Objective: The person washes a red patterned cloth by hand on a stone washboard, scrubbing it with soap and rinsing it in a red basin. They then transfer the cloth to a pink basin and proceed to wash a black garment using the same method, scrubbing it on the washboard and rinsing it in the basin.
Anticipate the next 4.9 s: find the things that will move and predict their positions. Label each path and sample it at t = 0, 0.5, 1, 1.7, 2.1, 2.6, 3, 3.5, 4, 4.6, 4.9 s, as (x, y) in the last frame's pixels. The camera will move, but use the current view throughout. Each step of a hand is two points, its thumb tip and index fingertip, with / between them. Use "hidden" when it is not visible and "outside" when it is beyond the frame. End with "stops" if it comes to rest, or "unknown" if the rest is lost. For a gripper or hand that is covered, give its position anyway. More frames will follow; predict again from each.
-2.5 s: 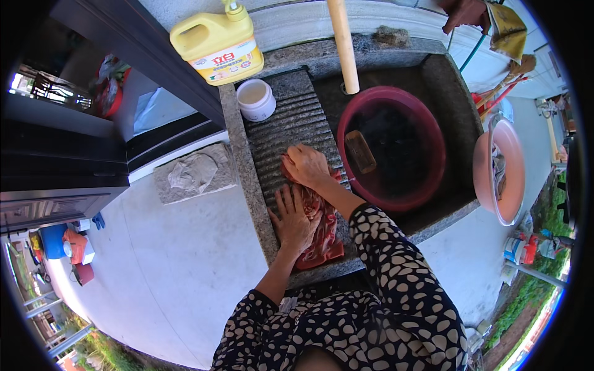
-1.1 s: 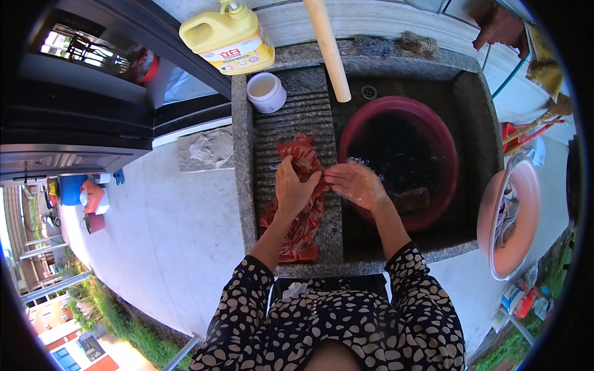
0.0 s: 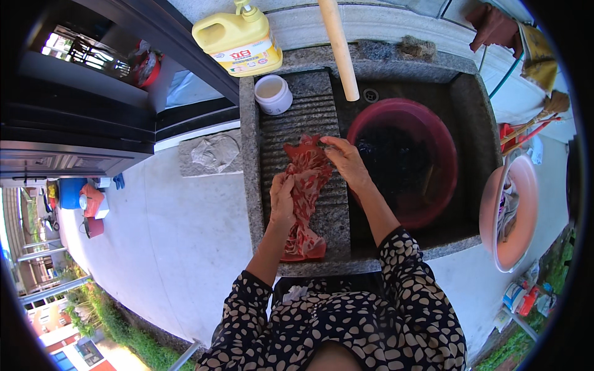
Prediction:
red patterned cloth: (304, 195) (308, 198) (308, 222) (306, 217) (305, 235) (305, 231) (311, 212) (311, 210) (311, 215) (310, 239) (313, 228)
left hand: (292, 175)/(294, 172) (301, 201)/(285, 184) (325, 220)/(299, 186) (319, 220)/(291, 183) (319, 224)/(296, 185) (321, 223)/(294, 183) (324, 224)/(297, 181) (325, 224)/(294, 181) (327, 225)/(292, 179) (319, 234)/(300, 196) (316, 221)/(295, 190)
right hand: (325, 150)/(322, 139) (309, 145)/(310, 135) (289, 172)/(302, 174) (291, 169)/(296, 167) (295, 207)/(305, 208) (294, 210)/(303, 208) (291, 158)/(300, 155) (290, 159)/(299, 157) (297, 159)/(304, 159) (295, 199)/(301, 199) (293, 179)/(299, 184)

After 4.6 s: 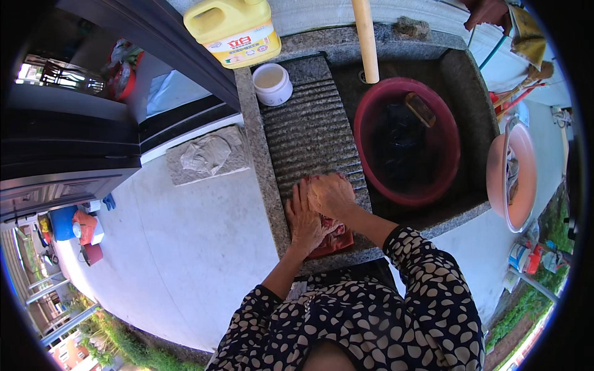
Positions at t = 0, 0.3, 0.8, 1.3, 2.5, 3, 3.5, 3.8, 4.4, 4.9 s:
red patterned cloth: (330, 228) (331, 217) (388, 191) (402, 141) (406, 148) (412, 160) (391, 147) (379, 164) (406, 153) (411, 161)
wooden scrub brush: (420, 109) (420, 109) (420, 109) (434, 106) (437, 100) stops
left hand: (337, 222)/(313, 186) (332, 209)/(306, 181) (373, 219)/(371, 195) (378, 151)/(361, 137) (376, 127)/(378, 121) (376, 132)/(387, 132) (371, 128)/(358, 119) (359, 146)/(358, 139) (364, 135)/(375, 124) (367, 132)/(377, 136)
right hand: (311, 190)/(316, 189) (303, 169)/(309, 173) (432, 143)/(429, 137) (428, 115)/(434, 104) (386, 155)/(389, 144) (382, 127)/(382, 131) (408, 130)/(416, 121) (392, 138)/(391, 130) (371, 140)/(374, 143) (379, 142)/(384, 147)

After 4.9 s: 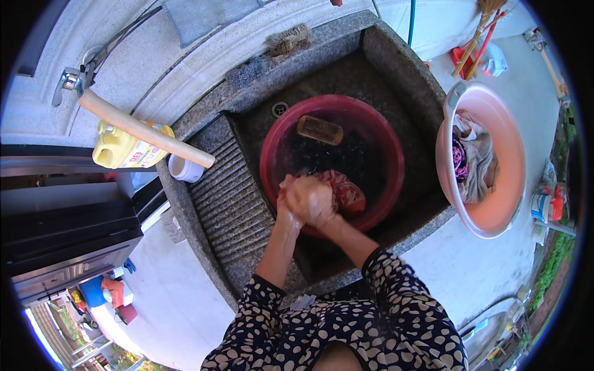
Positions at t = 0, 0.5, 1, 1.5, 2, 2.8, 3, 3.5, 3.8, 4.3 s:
red patterned cloth: (339, 192) (324, 187) (327, 178) (321, 185) (317, 159) (334, 182) (327, 170) (318, 158) (334, 170) (325, 176)
left hand: (283, 177)/(295, 177) (306, 180)/(299, 173) (297, 174)/(285, 173) (272, 178)/(266, 189) (242, 179)/(230, 138) (303, 181)/(302, 175) (280, 157)/(278, 145) (202, 139)/(179, 115) (312, 184)/(307, 179) (323, 201)/(319, 194)
right hand: (288, 189)/(295, 191) (336, 164)/(337, 149) (354, 148)/(355, 144) (357, 153)/(356, 154) (401, 76)/(398, 71) (350, 167)/(350, 160) (358, 137)/(355, 131) (416, 104)/(416, 83) (357, 167)/(358, 156) (352, 190)/(349, 183)

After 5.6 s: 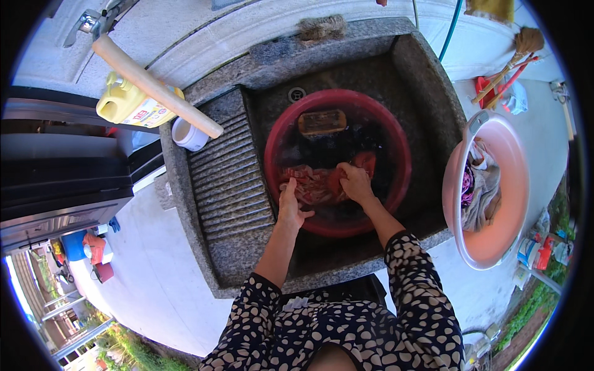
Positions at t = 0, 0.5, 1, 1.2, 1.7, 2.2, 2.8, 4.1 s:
red patterned cloth: (321, 183) (303, 191) (297, 197) (289, 193) (315, 181) (300, 202) (290, 202) (291, 191)
left hand: (290, 175)/(298, 180) (268, 200)/(294, 186) (291, 186)/(309, 178) (296, 183)/(312, 175) (297, 179)/(298, 185) (285, 178)/(298, 179) (277, 189)/(290, 183) (275, 201)/(293, 186)
right hand: (341, 179)/(336, 163) (274, 234)/(275, 220) (287, 215)/(294, 210) (298, 185)/(304, 183) (336, 177)/(340, 165) (282, 227)/(285, 216) (275, 217)/(277, 209) (271, 211)/(276, 197)

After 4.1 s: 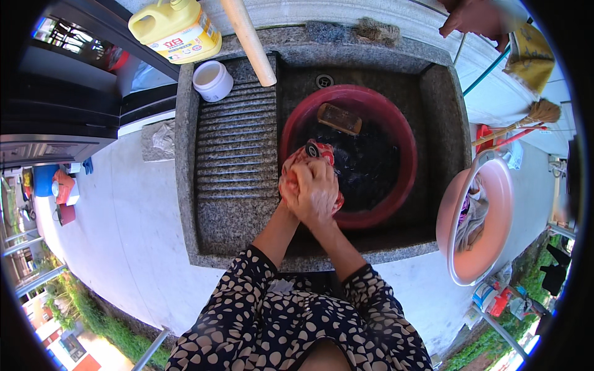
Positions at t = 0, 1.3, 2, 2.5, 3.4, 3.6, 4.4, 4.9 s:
red patterned cloth: (313, 167) (328, 174) (337, 181) (332, 178) (324, 173) (322, 177) (335, 169) (346, 187)
left hand: (292, 172)/(315, 163) (323, 175)/(310, 157) (307, 158)/(323, 159) (303, 162)/(313, 163) (301, 158)/(293, 148) (303, 152)/(297, 142) (324, 190)/(325, 167) (316, 150)/(344, 160)
right hand: (288, 181)/(298, 168) (350, 183)/(350, 168) (300, 184)/(310, 181) (295, 181)/(303, 188) (333, 198)/(331, 161) (341, 192)/(341, 171) (346, 175)/(345, 160) (355, 211)/(353, 175)

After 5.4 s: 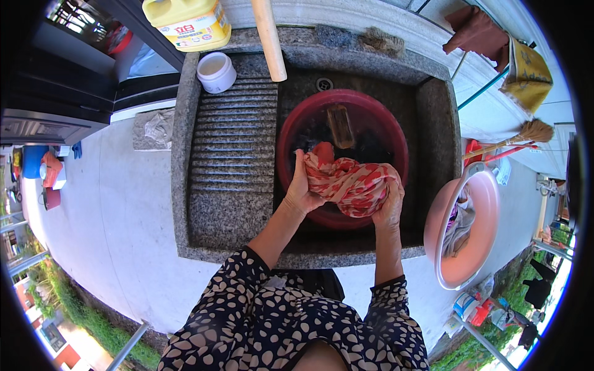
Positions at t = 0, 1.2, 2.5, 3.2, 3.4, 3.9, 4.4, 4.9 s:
red patterned cloth: (349, 183) (339, 180) (338, 202) (330, 209) (334, 189) (322, 212) (325, 209) (298, 138)
left hand: (299, 149)/(336, 153) (338, 205)/(347, 178) (351, 214)/(354, 213) (346, 205)/(337, 198) (351, 199)/(348, 189) (332, 211)/(346, 215) (344, 210)/(333, 202) (319, 136)/(313, 133)
right hand: (388, 174)/(384, 165) (358, 143)/(345, 140) (336, 176)/(347, 172) (322, 169)/(323, 165) (330, 160)/(330, 151) (323, 203)/(321, 184) (324, 168)/(328, 164) (328, 170)/(352, 155)

